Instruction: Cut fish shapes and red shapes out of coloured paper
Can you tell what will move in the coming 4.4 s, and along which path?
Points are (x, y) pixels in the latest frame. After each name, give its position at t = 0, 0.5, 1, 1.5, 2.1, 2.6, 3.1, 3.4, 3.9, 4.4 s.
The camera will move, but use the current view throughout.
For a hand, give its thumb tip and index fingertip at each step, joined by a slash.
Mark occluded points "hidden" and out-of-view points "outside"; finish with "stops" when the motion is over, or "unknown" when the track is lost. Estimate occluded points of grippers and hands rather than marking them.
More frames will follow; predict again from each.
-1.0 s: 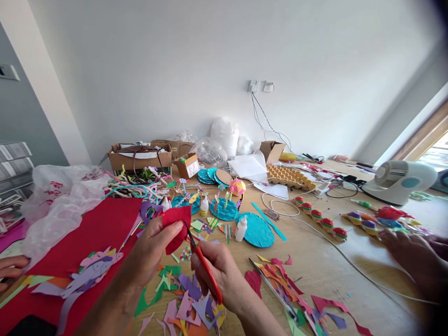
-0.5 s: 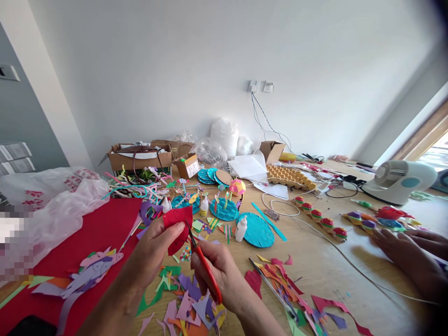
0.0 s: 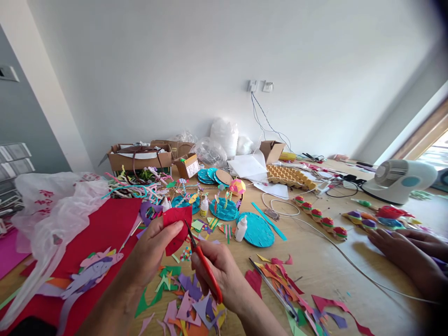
small red paper piece: (178, 225) (177, 226) (177, 226) (175, 229) (174, 232) (181, 232) (187, 231) (186, 232) (186, 232) (189, 234)
left hand: (184, 221)/(187, 224) (183, 222)/(185, 225) (184, 222)/(184, 230) (182, 227)/(181, 234) (178, 223)/(180, 223) (183, 218)/(181, 225) (188, 222)/(186, 218) (186, 220)/(184, 218) (187, 222)/(181, 214) (188, 222)/(188, 228)
right hand: (185, 252)/(199, 272) (187, 256)/(201, 273) (186, 257)/(202, 273) (186, 256)/(203, 275) (189, 259)/(208, 273) (187, 252)/(198, 271) (194, 249)/(187, 272) (193, 249)/(188, 274) stops

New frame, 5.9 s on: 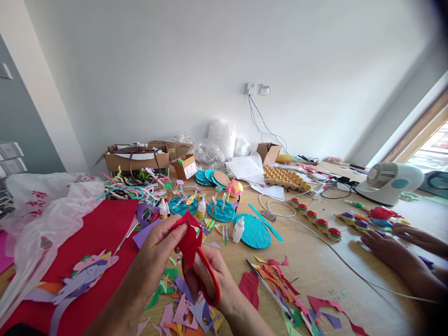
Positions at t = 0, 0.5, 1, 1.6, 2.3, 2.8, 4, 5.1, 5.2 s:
red-handled scissors: (206, 267) (206, 269) (206, 268) (204, 269) (204, 269) (202, 271) (215, 267) (192, 257) (196, 257)
small red paper piece: (190, 235) (191, 236) (189, 237) (188, 241) (188, 244) (183, 248) (188, 277) (172, 326) (168, 321)
left hand: (185, 226)/(184, 237) (186, 225)/(186, 234) (183, 224)/(183, 231) (182, 227)/(181, 238) (187, 227)/(186, 241) (184, 231)/(183, 244) (194, 280)/(194, 282) (182, 321)/(181, 318) (183, 312)/(179, 311)
right hand: (194, 252)/(187, 276) (193, 252)/(186, 277) (192, 250)/(191, 277) (190, 251)/(188, 279) (188, 248)/(188, 277) (186, 252)/(188, 279) (194, 289)/(204, 273) (191, 260)/(193, 257) (196, 261)/(196, 260)

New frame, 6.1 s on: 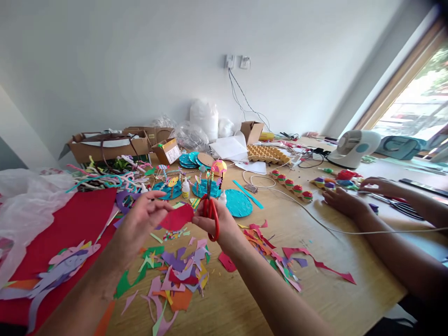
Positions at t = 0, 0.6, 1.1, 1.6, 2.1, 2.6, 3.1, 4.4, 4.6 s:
red-handled scissors: (210, 209) (202, 204) (200, 207) (175, 235) (176, 234) (178, 232) stops
small red paper piece: (177, 218) (159, 199) (160, 204) (128, 194) (136, 196) (138, 195) (139, 196) stops
left hand: (168, 209)/(167, 200) (174, 202)/(171, 214) (176, 207)/(178, 214) (149, 193)/(151, 204) (158, 195)/(161, 205) (160, 196)/(163, 201) (160, 196)/(165, 203) stops
right hand: (189, 221)/(199, 212) (176, 212)/(188, 205) (170, 214)/(185, 207) (155, 231)/(171, 238) (159, 228)/(173, 241) (162, 229)/(177, 240) (164, 230)/(180, 240) stops

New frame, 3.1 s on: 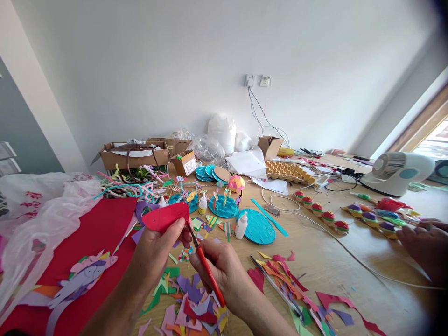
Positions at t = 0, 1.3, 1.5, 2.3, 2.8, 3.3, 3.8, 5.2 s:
small red paper piece: (167, 217) (169, 216) (169, 216) (169, 218) (182, 223) (178, 229) (177, 239) (180, 241)
left hand: (187, 218)/(191, 227) (189, 221)/(191, 229) (186, 220)/(188, 228) (183, 216)/(184, 222) (189, 219)/(181, 218) (178, 217)/(180, 220) (186, 221)/(182, 234) (189, 222)/(185, 237)
right hand: (188, 257)/(204, 272) (187, 255)/(207, 269) (187, 255)/(206, 268) (188, 256)/(205, 268) (186, 249)/(201, 266) (190, 245)/(200, 268) (192, 251)/(198, 277) (193, 251)/(199, 276)

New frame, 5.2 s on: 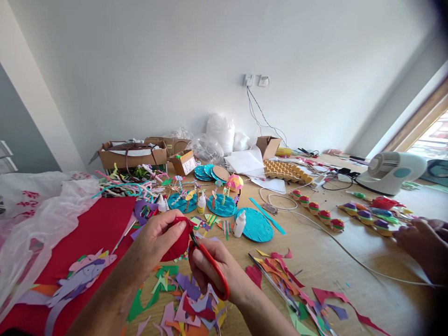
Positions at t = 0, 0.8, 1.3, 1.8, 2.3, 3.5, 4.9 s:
red-handled scissors: (209, 261) (209, 262) (208, 262) (208, 263) (207, 264) (219, 250) (238, 248)
small red paper piece: (179, 239) (180, 240) (181, 240) (180, 242) (177, 246) (197, 250) (209, 237)
left hand: (188, 220)/(184, 235) (189, 220)/(188, 232) (189, 220)/(187, 234) (189, 222)/(187, 235) (189, 225)/(187, 237) (202, 251)/(206, 249) (218, 248)/(212, 255)
right hand: (192, 248)/(198, 273) (194, 247)/(199, 277) (192, 248)/(198, 275) (190, 249)/(197, 273) (190, 251)/(197, 272) (206, 255)/(213, 248) (218, 251)/(224, 247)

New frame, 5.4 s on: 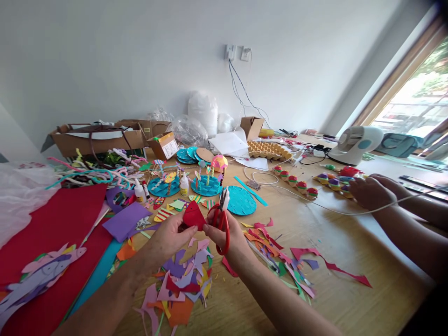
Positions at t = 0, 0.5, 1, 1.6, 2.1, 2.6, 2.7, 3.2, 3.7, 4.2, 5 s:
red-handled scissors: (221, 220) (210, 242) (208, 252) (209, 251) (209, 249) stops
small red paper piece: (193, 216) (173, 198) (178, 201) (178, 202) (178, 202) (178, 202) (178, 202) (178, 202) (179, 202) stops
left hand: (203, 228)/(199, 230) (186, 207)/(184, 210) (192, 210)/(190, 213) (194, 211)/(192, 216) (193, 211)/(192, 215) (193, 211)/(192, 215) (192, 212)/(191, 215) (191, 214)/(191, 220) (189, 214)/(188, 217) (189, 217)/(189, 220) (188, 216)/(186, 219)
right hand: (201, 227)/(210, 222) (192, 232)/(201, 248) (190, 243)/(198, 255) (192, 241)/(200, 255) (193, 241)/(201, 254) (190, 241)/(198, 255) (190, 242)/(198, 255) (185, 243)/(206, 255) (188, 242)/(207, 254) (188, 245)/(204, 256) (189, 244)/(209, 252)

